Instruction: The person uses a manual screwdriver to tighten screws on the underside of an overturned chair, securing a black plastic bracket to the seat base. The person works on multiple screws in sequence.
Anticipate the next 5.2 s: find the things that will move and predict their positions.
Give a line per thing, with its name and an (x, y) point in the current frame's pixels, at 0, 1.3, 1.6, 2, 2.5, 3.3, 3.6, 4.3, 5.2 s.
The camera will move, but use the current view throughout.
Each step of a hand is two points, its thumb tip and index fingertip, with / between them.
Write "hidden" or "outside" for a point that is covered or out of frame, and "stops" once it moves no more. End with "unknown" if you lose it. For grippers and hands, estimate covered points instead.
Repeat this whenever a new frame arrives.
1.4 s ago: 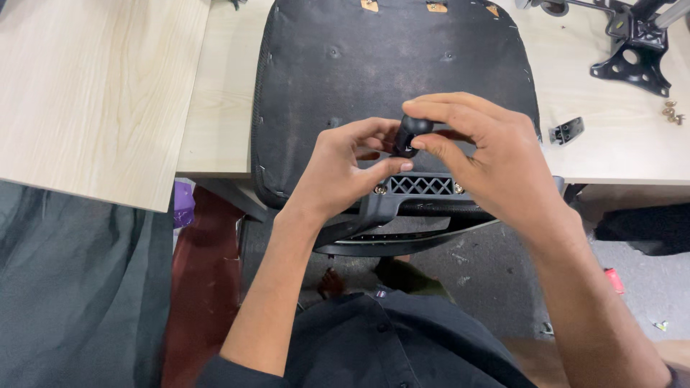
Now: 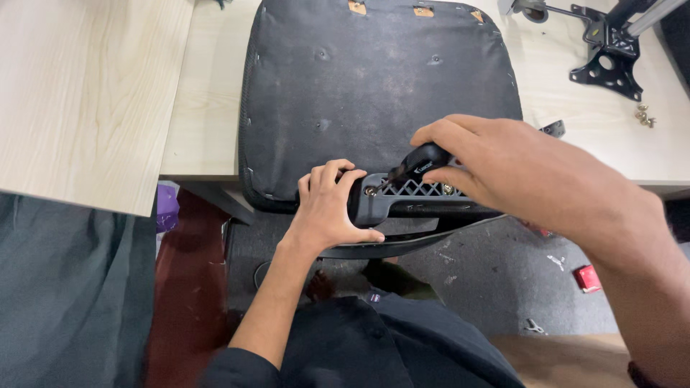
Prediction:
black-handled screwdriver: (415, 165) (401, 173) (411, 175) (407, 188) (411, 191) (418, 190) (415, 188) (404, 177) (486, 180)
left hand: (380, 241)/(362, 175) (375, 232)/(365, 175) (375, 236)/(366, 180) (375, 232)/(367, 178) (373, 234)/(366, 180) (373, 233)/(367, 178) (373, 232)/(368, 175) (374, 230)/(368, 173) (415, 218)/(401, 178)
right hand: (435, 178)/(432, 147) (406, 180)/(418, 155) (401, 178)/(433, 170) (422, 209)/(423, 178) (416, 192)/(417, 187) (426, 198)/(430, 190) (427, 201)/(414, 176) (414, 177)/(409, 169) (497, 191)/(514, 185)

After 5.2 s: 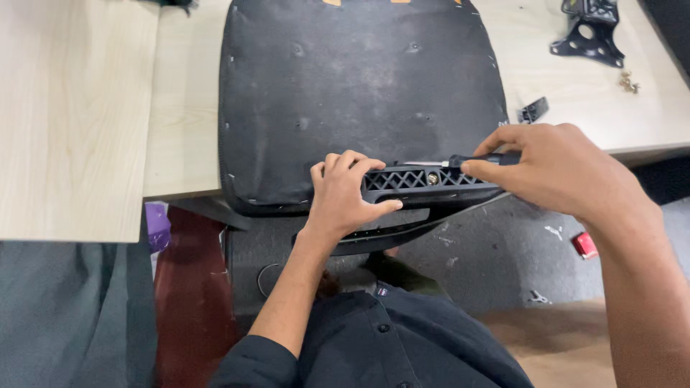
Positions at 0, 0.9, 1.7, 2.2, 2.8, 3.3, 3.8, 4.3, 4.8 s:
black-handled screwdriver: (461, 162) (493, 170) (486, 152) (492, 156) (486, 162) (491, 159) (481, 164) (482, 166) (491, 171)
left hand: (397, 207)/(380, 169) (442, 194)/(438, 180) (437, 205)/(430, 168) (438, 203)/(435, 180) (437, 203)/(430, 165) (438, 203)/(440, 176) (437, 203)/(437, 178) stops
right hand: (473, 172)/(489, 164) (503, 184)/(502, 161) (488, 160)/(509, 122) (498, 166)/(505, 130) (495, 174)/(498, 147) (501, 175)/(516, 139) (490, 178)/(495, 156) (495, 183)/(489, 150) (495, 181)/(515, 167)

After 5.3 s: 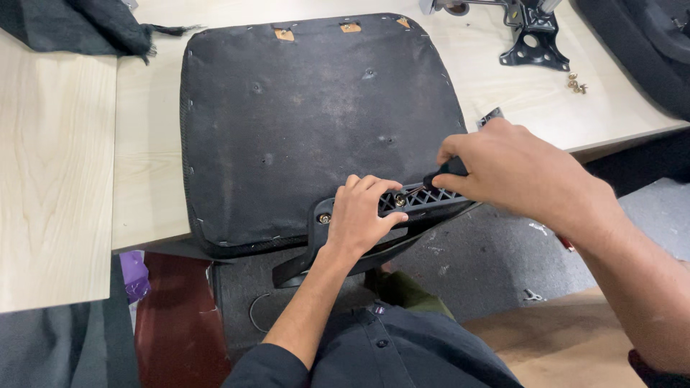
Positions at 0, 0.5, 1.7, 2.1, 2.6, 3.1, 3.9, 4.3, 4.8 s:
black-handled screwdriver: (438, 177) (439, 180) (441, 182) (433, 189) (438, 189) (436, 194) (440, 196) (440, 188) (455, 200)
right hand: (440, 183)/(451, 169) (450, 191)/(455, 172) (449, 185)/(459, 174) (446, 201)/(445, 186) (450, 203)/(440, 182) (449, 204)/(450, 191) (456, 202)/(447, 194) (449, 189)/(444, 186) (456, 210)/(461, 199)

